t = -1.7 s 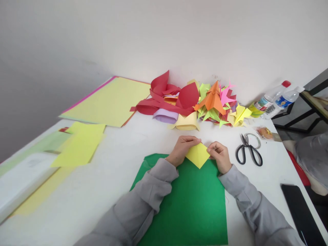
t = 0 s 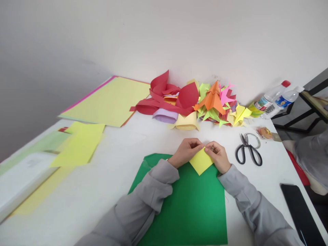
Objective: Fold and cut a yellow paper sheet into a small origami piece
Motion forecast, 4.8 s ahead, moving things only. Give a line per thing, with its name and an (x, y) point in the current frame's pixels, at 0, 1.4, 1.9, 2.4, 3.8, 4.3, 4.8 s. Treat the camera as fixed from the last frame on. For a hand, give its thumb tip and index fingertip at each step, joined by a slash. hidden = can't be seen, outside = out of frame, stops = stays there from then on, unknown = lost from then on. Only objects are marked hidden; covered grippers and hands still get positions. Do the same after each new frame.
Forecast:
small folded yellow paper: (201, 161) (203, 162) (203, 163) (207, 155) (208, 151) (203, 161) (199, 161)
right hand: (204, 148)/(206, 151) (206, 146)/(207, 149) (207, 147)/(208, 151) (214, 142)/(215, 147) (216, 140)/(216, 144) (207, 146)/(212, 153) (205, 148)/(205, 153)

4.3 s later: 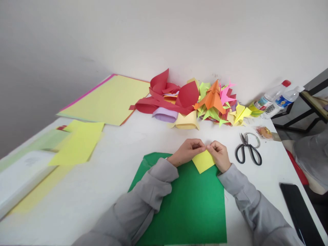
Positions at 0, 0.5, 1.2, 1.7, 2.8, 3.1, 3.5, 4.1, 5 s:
small folded yellow paper: (203, 161) (199, 161) (200, 158) (194, 147) (203, 161) (202, 161) (200, 161) (207, 156) (206, 149)
left hand: (209, 149)/(204, 152) (207, 146)/(202, 149) (202, 141)/(198, 144) (192, 132)/(189, 136) (208, 147)/(206, 150) (206, 147)/(204, 150) (207, 148)/(203, 152) (204, 146)/(200, 149) (200, 140)/(197, 143)
right hand: (206, 145)/(212, 153) (205, 148)/(205, 152) (206, 149)/(208, 152) (213, 144)/(212, 149) (206, 146)/(208, 150) (206, 146)/(207, 149) (205, 147)/(207, 151) (212, 142)/(213, 145) (216, 139)/(216, 142)

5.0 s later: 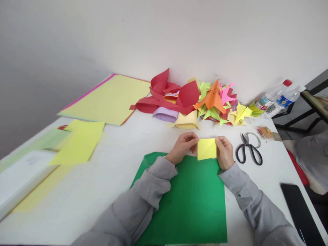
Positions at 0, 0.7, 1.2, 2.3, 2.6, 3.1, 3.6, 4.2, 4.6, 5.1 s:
small folded yellow paper: (207, 149) (207, 145) (206, 146) (210, 146) (209, 145) (207, 139) (206, 139) (207, 151) (207, 145) (203, 155)
left hand: (201, 139)/(197, 143) (205, 145)/(204, 145) (204, 146)/(204, 146) (207, 149)/(199, 154) (208, 148)/(199, 153) (206, 142)/(199, 147) (204, 139)/(197, 146) (205, 148)/(198, 154) (201, 136)/(204, 144) (207, 149)/(205, 150)
right hand: (216, 139)/(216, 142) (207, 147)/(210, 145) (207, 147)/(209, 146) (213, 140)/(211, 143) (218, 138)/(215, 146) (212, 140)/(211, 145) (215, 140)/(211, 148) (210, 147)/(211, 133) (212, 145)/(208, 143) (209, 146)/(209, 146)

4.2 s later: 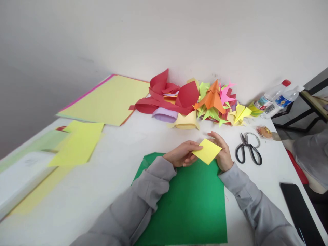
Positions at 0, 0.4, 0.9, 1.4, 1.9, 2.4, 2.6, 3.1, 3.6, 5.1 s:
small folded yellow paper: (207, 151) (207, 145) (202, 155) (205, 157) (203, 157) (202, 158) (204, 156) (206, 152) (208, 150) (205, 148)
left hand: (205, 148)/(198, 155) (201, 136)/(204, 144) (207, 149)/(205, 150) (208, 151)/(203, 154) (207, 147)/(206, 149) (207, 148)/(205, 150) (206, 147)/(203, 150) (204, 145)/(201, 147) (202, 143)/(199, 145) (204, 145)/(201, 148)
right hand: (209, 147)/(211, 133) (211, 145)/(207, 143) (209, 146)/(208, 147) (208, 145)/(210, 147) (207, 146)/(207, 147) (206, 147)/(208, 148) (209, 145)/(211, 145) (212, 141)/(214, 143) (215, 140)/(216, 142) (210, 144)/(211, 143)

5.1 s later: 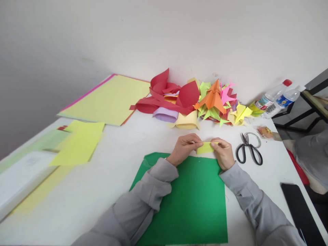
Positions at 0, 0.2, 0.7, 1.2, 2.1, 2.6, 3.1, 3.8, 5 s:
small folded yellow paper: (206, 148) (206, 148) (204, 158) (200, 159) (198, 157) (196, 153) (198, 157) stops
left hand: (204, 145)/(202, 148) (203, 143)/(200, 147) (207, 146)/(204, 148) (207, 146)/(203, 148) (203, 143)/(198, 145) (199, 139)/(194, 141) (204, 145)/(200, 149) stops
right hand: (211, 144)/(212, 143) (212, 143)/(212, 142) (208, 145)/(207, 147) (204, 149)/(204, 151) (206, 150)/(207, 154) (209, 149)/(209, 152) (206, 149)/(208, 155) (207, 151)/(207, 155) (205, 149)/(206, 152)

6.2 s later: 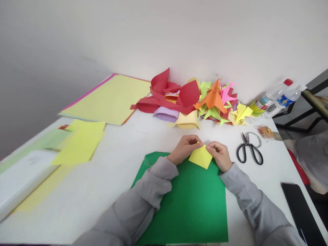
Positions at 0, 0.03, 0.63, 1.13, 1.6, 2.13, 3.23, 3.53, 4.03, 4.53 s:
left hand: (206, 144)/(201, 146) (205, 144)/(200, 146) (201, 140)/(198, 141) (204, 142)/(199, 144) (207, 148)/(203, 150) (204, 144)/(200, 147) (202, 141)/(193, 143) (200, 135)/(193, 143) (201, 136)/(194, 141) (205, 143)/(198, 145)
right hand: (207, 147)/(207, 151) (207, 147)/(207, 150) (208, 146)/(209, 148) (207, 146)/(208, 149) (205, 149)/(206, 151) (208, 148)/(209, 151) (210, 143)/(212, 149) (212, 142)/(213, 147) (213, 141)/(214, 146) (217, 139)/(215, 147)

